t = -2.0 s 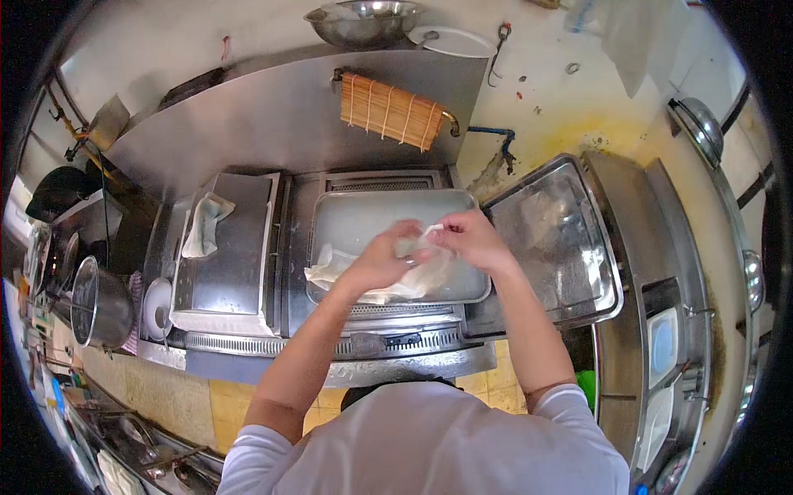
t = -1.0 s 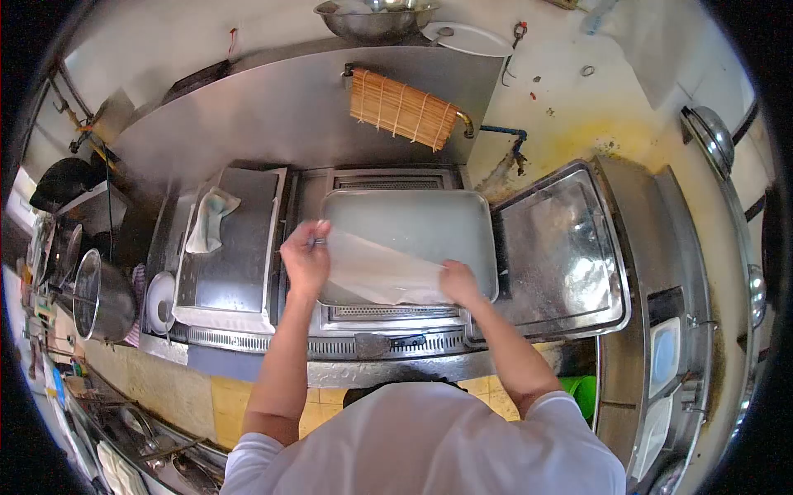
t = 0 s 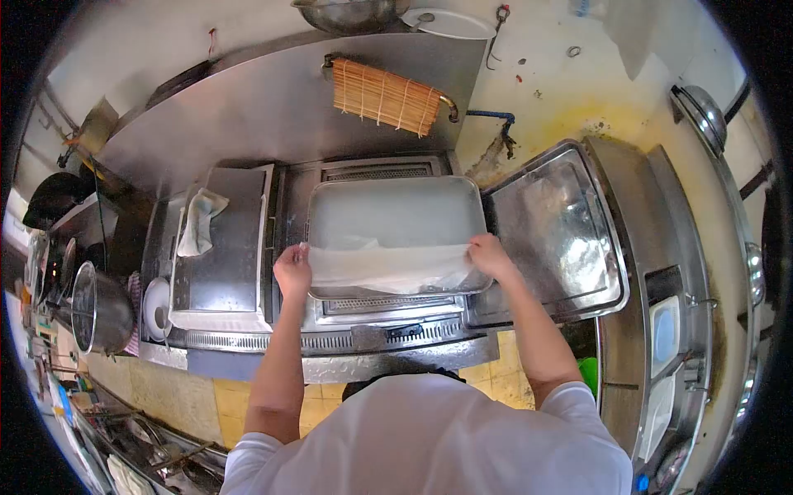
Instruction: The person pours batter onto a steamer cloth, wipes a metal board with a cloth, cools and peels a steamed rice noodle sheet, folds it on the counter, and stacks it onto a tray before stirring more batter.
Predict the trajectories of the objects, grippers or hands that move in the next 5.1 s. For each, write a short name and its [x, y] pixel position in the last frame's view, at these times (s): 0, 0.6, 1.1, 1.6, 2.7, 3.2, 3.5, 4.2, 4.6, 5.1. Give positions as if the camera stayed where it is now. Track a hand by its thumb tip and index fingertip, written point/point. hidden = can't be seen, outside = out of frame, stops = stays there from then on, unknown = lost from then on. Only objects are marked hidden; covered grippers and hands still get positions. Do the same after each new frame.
white steamer cloth: [389, 266] [381, 269] [406, 255] [399, 252] [370, 252] [369, 259] [368, 261] [426, 263] [431, 241] [400, 252]
left hand: [304, 247]/[303, 247] [296, 253]/[291, 251] [411, 210]/[411, 203] [369, 214]/[382, 202] [289, 214]/[295, 195] [285, 240]/[294, 217] [338, 239]/[346, 222] [416, 285]/[404, 296] [320, 252]/[291, 264] [281, 216]/[285, 223]
right hand: [471, 250]/[468, 246] [463, 249]/[461, 249] [407, 209]/[399, 206] [408, 221]/[397, 209] [456, 252]/[450, 251] [451, 259]/[447, 255] [403, 267]/[397, 259] [448, 218]/[454, 227] [560, 162]/[555, 177] [526, 209]/[525, 214]

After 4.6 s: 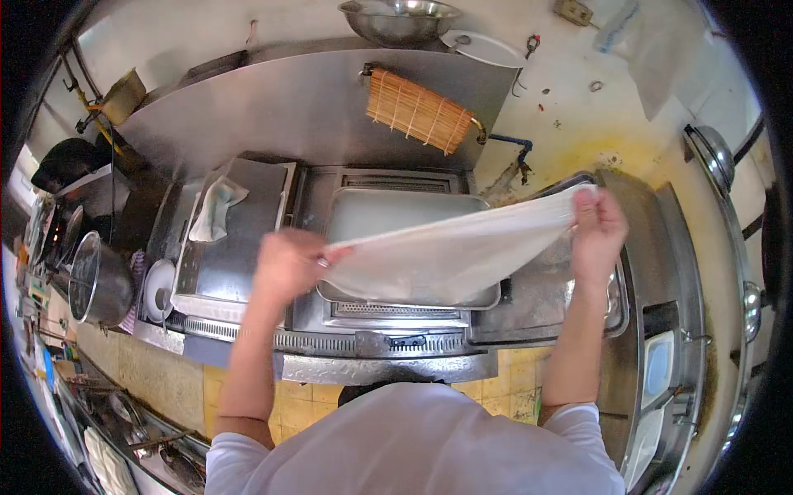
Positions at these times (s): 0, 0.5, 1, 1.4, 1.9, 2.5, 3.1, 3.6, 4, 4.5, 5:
white steamer cloth: [452, 254] [417, 263] [410, 239] [413, 243] [412, 247] [412, 246] [406, 250] [406, 250] [406, 250] hidden hidden
left hand: [349, 251]/[318, 260] [309, 213]/[311, 221] [362, 272]/[365, 255] [341, 285]/[349, 280] [343, 290]/[346, 288] [342, 289]/[347, 281] [398, 352]/[391, 341] [338, 424]/[329, 416] outside outside outside
right hand: [580, 191]/[573, 205] [542, 233]/[539, 238] [465, 276]/[459, 261] [473, 297]/[473, 290] [459, 302]/[460, 300] [459, 302]/[459, 301] [431, 348]/[427, 341] [351, 418]/[342, 415] outside/[274, 494] outside outside

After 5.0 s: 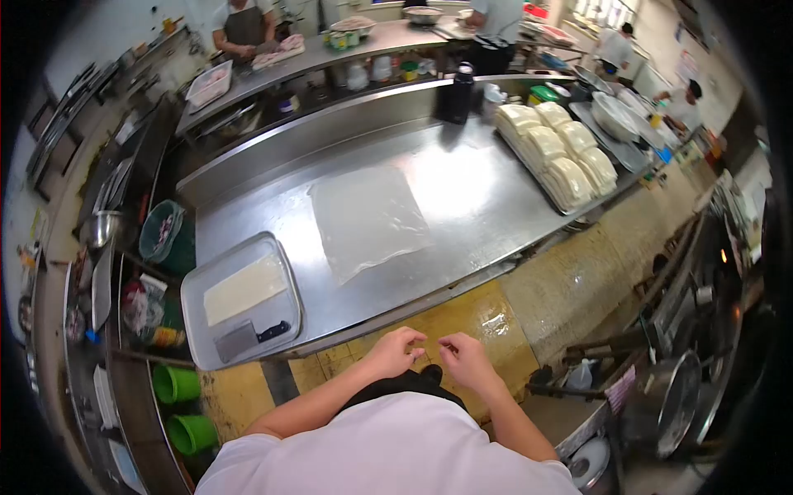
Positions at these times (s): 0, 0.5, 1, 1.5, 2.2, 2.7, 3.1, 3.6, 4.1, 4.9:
left hand: [421, 351]/[422, 339] [332, 229]/[331, 232] [313, 186]/[305, 189] [317, 188]/[311, 189] [322, 186]/[314, 189] [319, 176]/[315, 179] [316, 179]/[312, 183] [318, 182]/[314, 185] [319, 240]/[319, 237] [304, 208]/[302, 207]
right hand: [443, 349]/[443, 342] [426, 278]/[425, 274] [388, 238]/[387, 237] [391, 236]/[391, 235] [388, 201]/[387, 200] [336, 170]/[332, 173] [382, 163]/[380, 166] [393, 158]/[393, 161] [414, 205]/[411, 203] [318, 234]/[321, 211]

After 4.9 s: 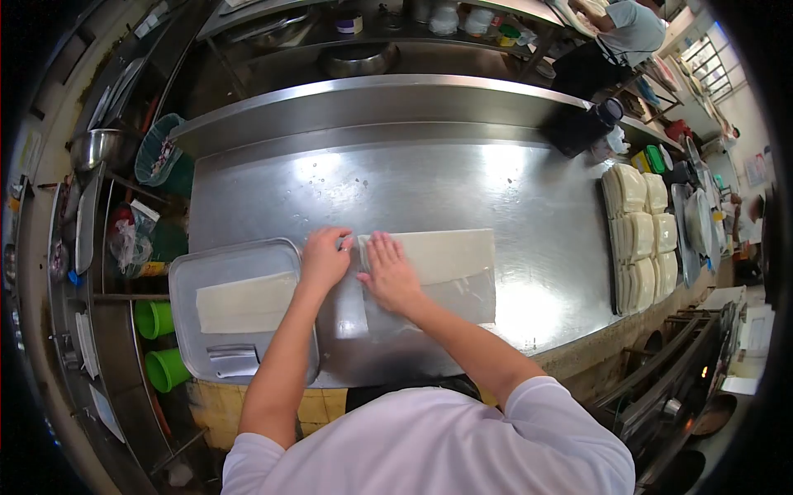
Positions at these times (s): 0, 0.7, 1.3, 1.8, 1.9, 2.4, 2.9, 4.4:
translucent rice noodle sheet: [429, 275] [422, 281] [430, 280] [439, 304] [441, 318] [434, 331] [431, 327] [434, 372]
left hand: [349, 240]/[347, 233] [381, 243]/[373, 241] [375, 251]/[369, 246] [367, 294]/[364, 287] [367, 318]/[365, 309] [363, 346]/[357, 337] [378, 327]/[369, 323] [406, 403]/[392, 398]
right hand: [360, 275]/[371, 240] [394, 247]/[387, 241] [489, 241]/[485, 241] [515, 278]/[511, 278] [517, 295]/[512, 293] [447, 322]/[444, 308] [382, 325]/[384, 314] [488, 361]/[475, 347]

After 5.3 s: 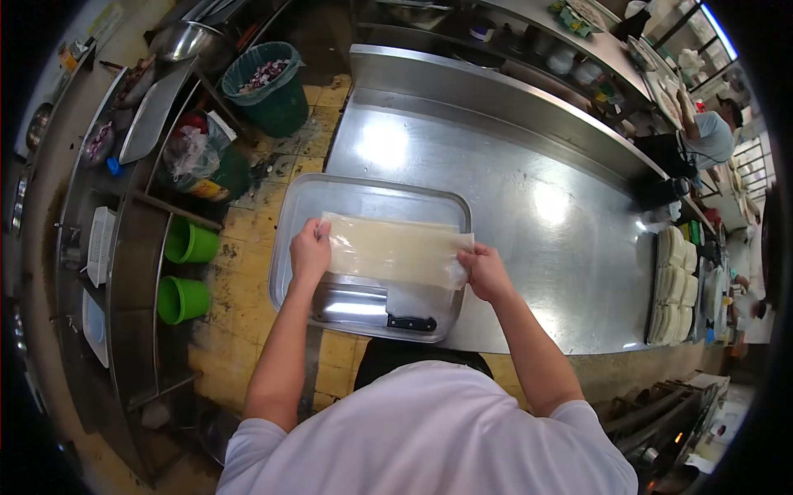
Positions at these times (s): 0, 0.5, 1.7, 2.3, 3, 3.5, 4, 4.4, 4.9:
long metal ladle with wooden handle: hidden hidden hidden [598, 489] [598, 489] [598, 489] [598, 489] [592, 491] outside
left hand: [327, 224]/[323, 226] [323, 220]/[319, 221] [419, 280]/[413, 266] [560, 425]/[566, 412] outside outside outside stops
right hand: [459, 251]/[451, 244] [452, 245]/[444, 236] [480, 312]/[481, 299] [557, 430]/[561, 418] outside outside outside outside outside

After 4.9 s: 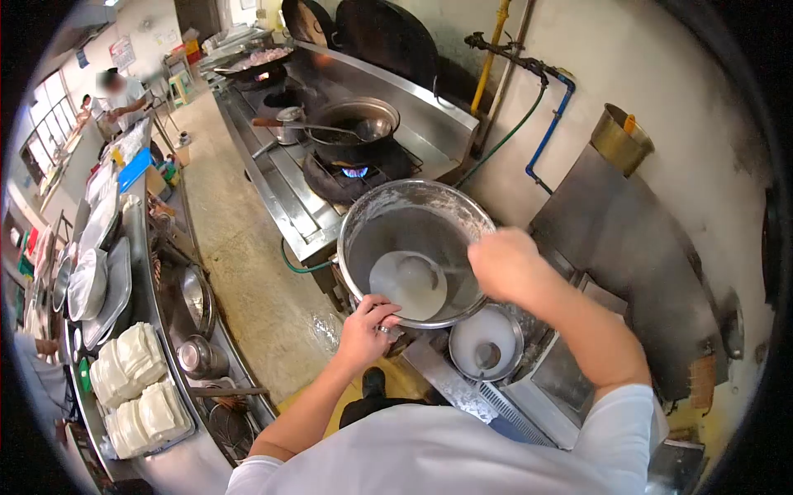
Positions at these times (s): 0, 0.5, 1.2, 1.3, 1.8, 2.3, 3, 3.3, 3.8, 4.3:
long metal ladle with wooden handle: [454, 270] [426, 293] [442, 281] [461, 284] [467, 288] [467, 283] [444, 276] [447, 297] [440, 280] [455, 269]
right hand: [489, 273]/[489, 269] [493, 338]/[494, 338] [478, 329]/[477, 324] [489, 329]/[489, 325] [484, 329]/[485, 321] [490, 320]/[490, 317] [473, 310]/[471, 307] [475, 323]/[472, 319] [470, 310]/[469, 310] [477, 307]/[478, 305]

